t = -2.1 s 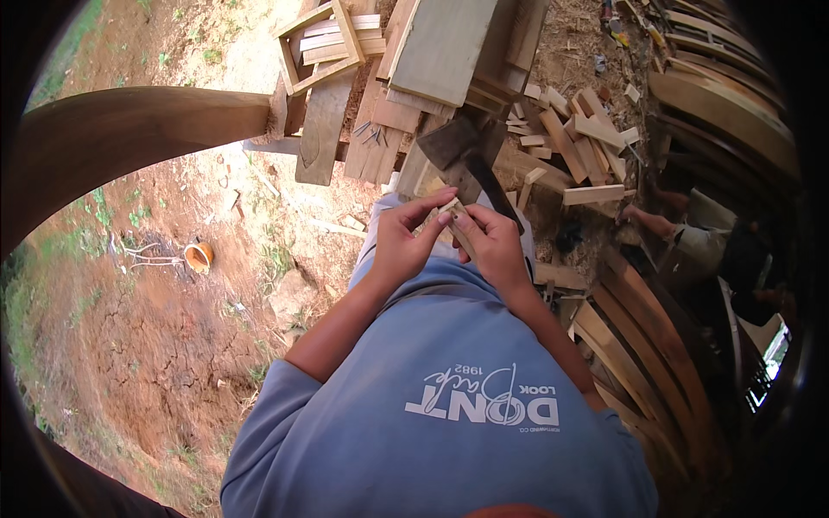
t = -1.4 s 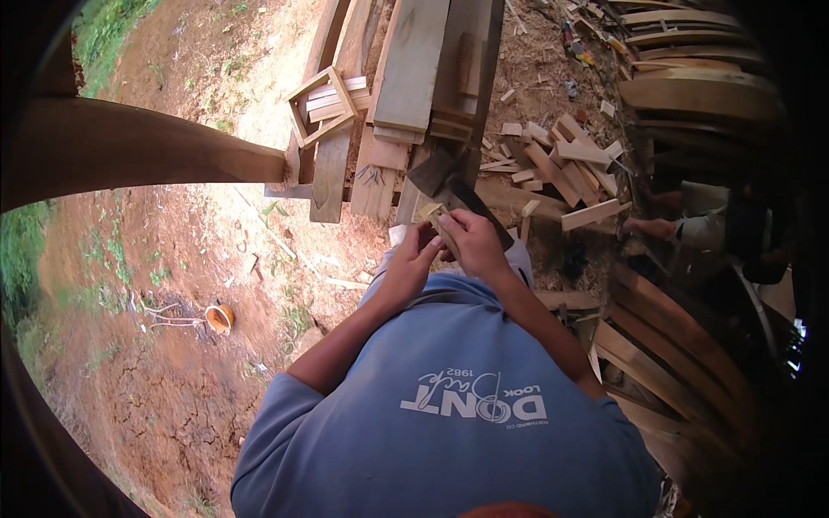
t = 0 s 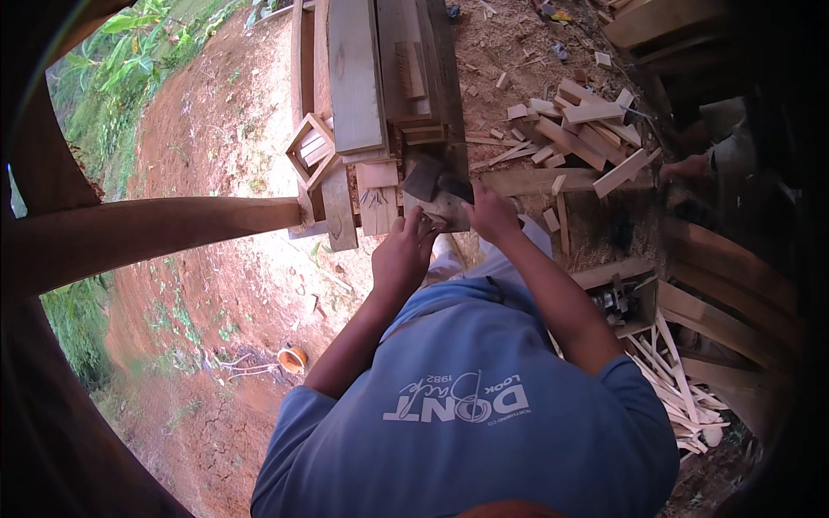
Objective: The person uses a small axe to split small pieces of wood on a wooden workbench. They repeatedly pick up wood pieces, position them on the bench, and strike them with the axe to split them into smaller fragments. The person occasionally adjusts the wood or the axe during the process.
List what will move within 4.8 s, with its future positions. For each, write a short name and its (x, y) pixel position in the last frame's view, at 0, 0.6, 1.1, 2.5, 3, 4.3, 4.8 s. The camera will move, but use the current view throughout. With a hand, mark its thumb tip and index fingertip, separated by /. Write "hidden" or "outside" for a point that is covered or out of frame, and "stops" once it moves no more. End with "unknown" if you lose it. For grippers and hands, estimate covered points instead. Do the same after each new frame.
small axe with dark handle: (438, 184) (467, 179) (512, 202) (475, 214) (483, 207) (479, 212) (478, 204)
three-sided wooden frame: (433, 220) (432, 223) (438, 203) (448, 199) stops
left hand: (434, 233)/(417, 213) (433, 236)/(422, 215) (441, 213)/(432, 192) (454, 210)/(442, 201) (452, 211)/(441, 199) (438, 217)/(418, 207) (446, 214)/(425, 209)
right hand: (466, 204)/(477, 188) (482, 207)/(487, 202) (517, 239)/(516, 242) (496, 255)/(495, 255) (503, 252)/(499, 250) (494, 262)/(500, 238) (490, 261)/(501, 242)

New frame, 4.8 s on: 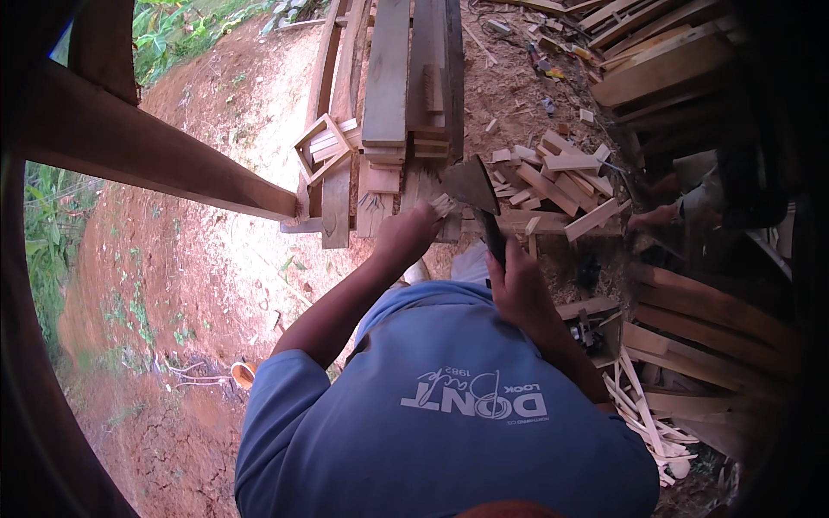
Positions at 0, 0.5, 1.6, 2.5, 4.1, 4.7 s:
small axe with dark handle: (481, 205) (463, 221) (479, 218) (488, 219) (468, 217) (479, 213)
right hand: (486, 257)/(495, 243) (477, 268)/(485, 251) (489, 265)/(493, 258) (498, 270)/(506, 259) (491, 264)/(502, 258) (497, 268)/(505, 260)

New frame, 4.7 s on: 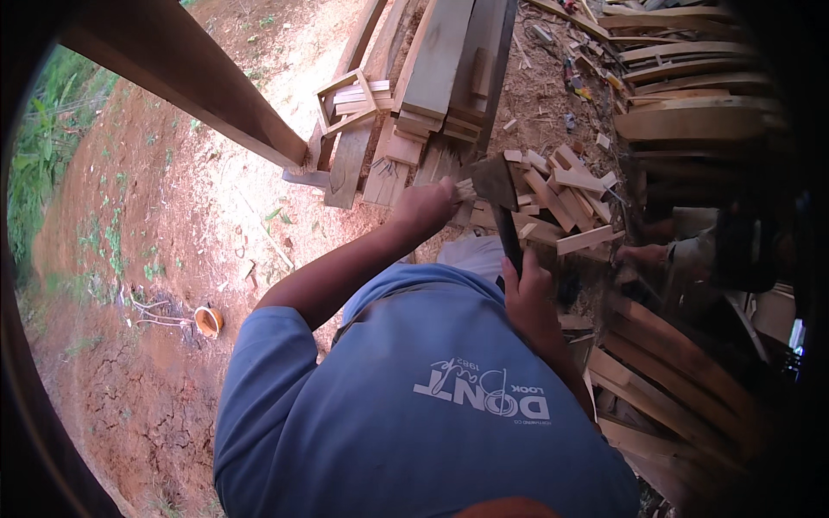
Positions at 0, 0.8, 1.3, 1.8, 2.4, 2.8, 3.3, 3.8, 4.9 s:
small axe with dark handle: (500, 203) (492, 209) (498, 202) (510, 194) (516, 186) (497, 190) (484, 189) (480, 189) (517, 222)
three-sided wooden frame: (464, 190) (465, 195) (467, 192) (466, 191) (463, 190) (464, 191) (455, 195) (453, 193) (398, 190)
left hand: (462, 201)/(442, 195) (459, 208)/(443, 197) (460, 206)/(444, 196) (457, 203)/(442, 197) (454, 205)/(439, 198) (456, 207)/(440, 195) (457, 207)/(437, 197) (453, 205)/(432, 197) (381, 178)/(375, 179)
right hand: (506, 262)/(514, 256) (502, 260)/(512, 256) (504, 254)/(515, 254) (511, 250)/(518, 249) (510, 251)/(519, 247) (501, 248)/(510, 247) (489, 245)/(498, 248) (486, 240)/(496, 247) (507, 262)/(514, 263)

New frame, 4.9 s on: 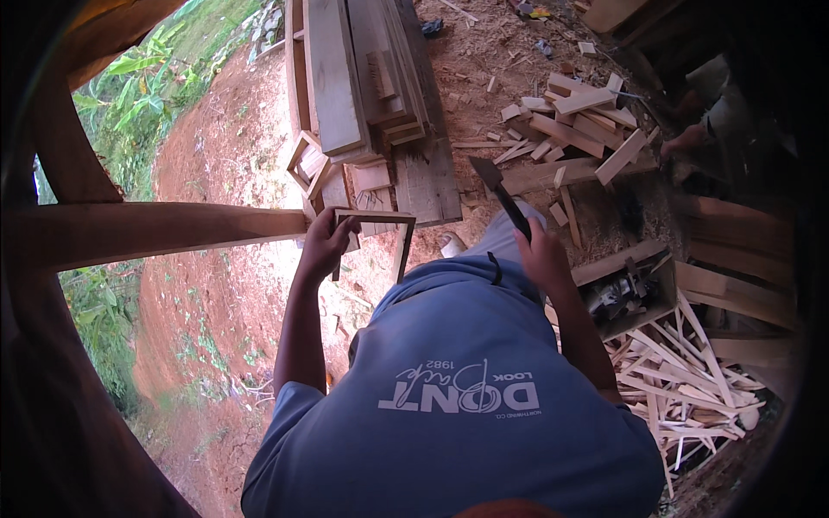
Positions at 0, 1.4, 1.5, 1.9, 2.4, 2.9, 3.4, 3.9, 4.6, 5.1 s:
small axe with dark handle: (499, 190) (423, 174) stops
three-sided wooden frame: (376, 220) (365, 217) (374, 212) (394, 241) (383, 294) (380, 325) (378, 283) (389, 288) stops
short wooden strip: (381, 75) (381, 75) (381, 75) (381, 75) (381, 75) (368, 64) (411, 62) (436, 211) (443, 224) (444, 224)
left hand: (354, 219)/(352, 221) (334, 242)/(343, 228) (334, 237)/(347, 223) (365, 272)/(342, 228) (369, 316)/(357, 307) (363, 336)/(352, 327) (348, 277)/(341, 257) (383, 238)/(394, 221) (398, 223)/(394, 228) (402, 222)/(401, 219)
right hand: (516, 232)/(526, 230) (412, 226)/(410, 211) (418, 219)/(419, 217) (431, 223)/(427, 237) (381, 223)/(388, 213) (356, 66)/(367, 50) (414, 75)/(427, 55) (442, 224)/(435, 208) (450, 240)/(437, 216) (453, 240)/(439, 217)

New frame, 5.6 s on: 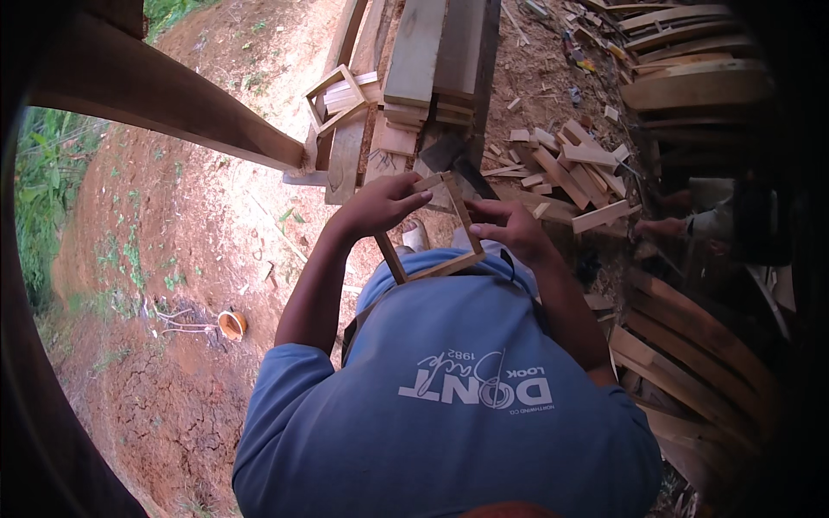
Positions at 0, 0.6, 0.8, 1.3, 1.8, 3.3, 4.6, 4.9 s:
three-sided wooden frame: (391, 258) (383, 253) (384, 249) (374, 256) (371, 288) (386, 226) (383, 244) (396, 245)
short wooden strip: (462, 214) (462, 219) (432, 246) (472, 218) (470, 198) (427, 183) (452, 160) (443, 170)
left hand: (430, 193)/(418, 196) (426, 189)/(428, 188) (428, 204)/(431, 197) (398, 182)/(398, 186) (407, 211)/(402, 211) (392, 181)/(387, 170) (397, 182)/(397, 177) (410, 182)/(409, 178)
right hand: (475, 232)/(462, 204) (475, 246)/(461, 210) (467, 267)/(451, 232) (480, 246)/(473, 214) (472, 195)/(477, 192) (436, 189)/(435, 187) (457, 188)/(465, 149) (443, 193)/(455, 156)

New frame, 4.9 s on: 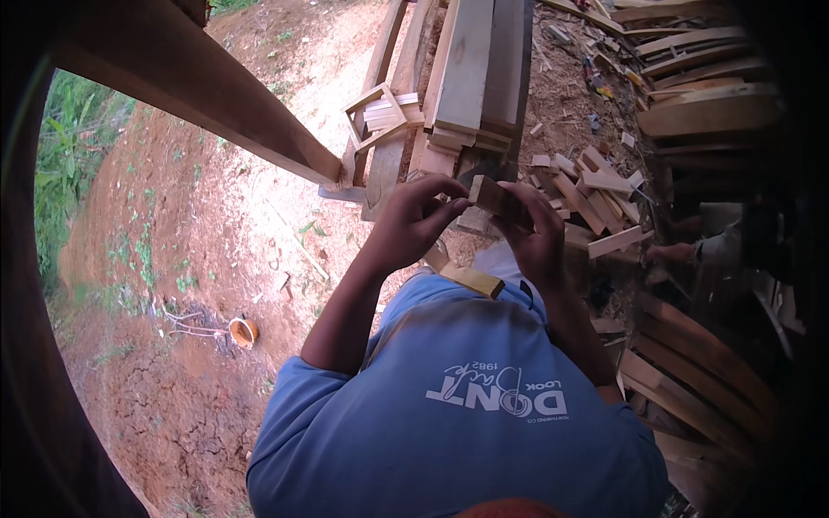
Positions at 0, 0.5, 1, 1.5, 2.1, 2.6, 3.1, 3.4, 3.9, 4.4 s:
three-sided wooden frame: (444, 265) (428, 263) (426, 253) (394, 272) (391, 273) (393, 277) (392, 274) (391, 275) (392, 277) (378, 272)
short wooden strip: (491, 197) (486, 207) (467, 211) (515, 186) (453, 239) (454, 239) (453, 239) (452, 239) (451, 239) (483, 212)
left hand: (462, 207)/(460, 202) (452, 221)/(448, 216) (436, 215)/(431, 213) (428, 211)/(423, 214) (428, 198)/(437, 206) (426, 207)/(436, 207) (431, 210)/(435, 209) (429, 210)/(432, 211) (425, 210)/(430, 210) (388, 198)/(390, 207)
right hand: (490, 219)/(504, 185) (493, 214)/(496, 187) (483, 225)/(486, 202) (508, 209)/(521, 186) (440, 238)/(445, 227) (444, 239)/(444, 227) (444, 239)/(442, 226) (443, 240)/(441, 225) (440, 241)/(439, 227) (477, 220)/(485, 207)

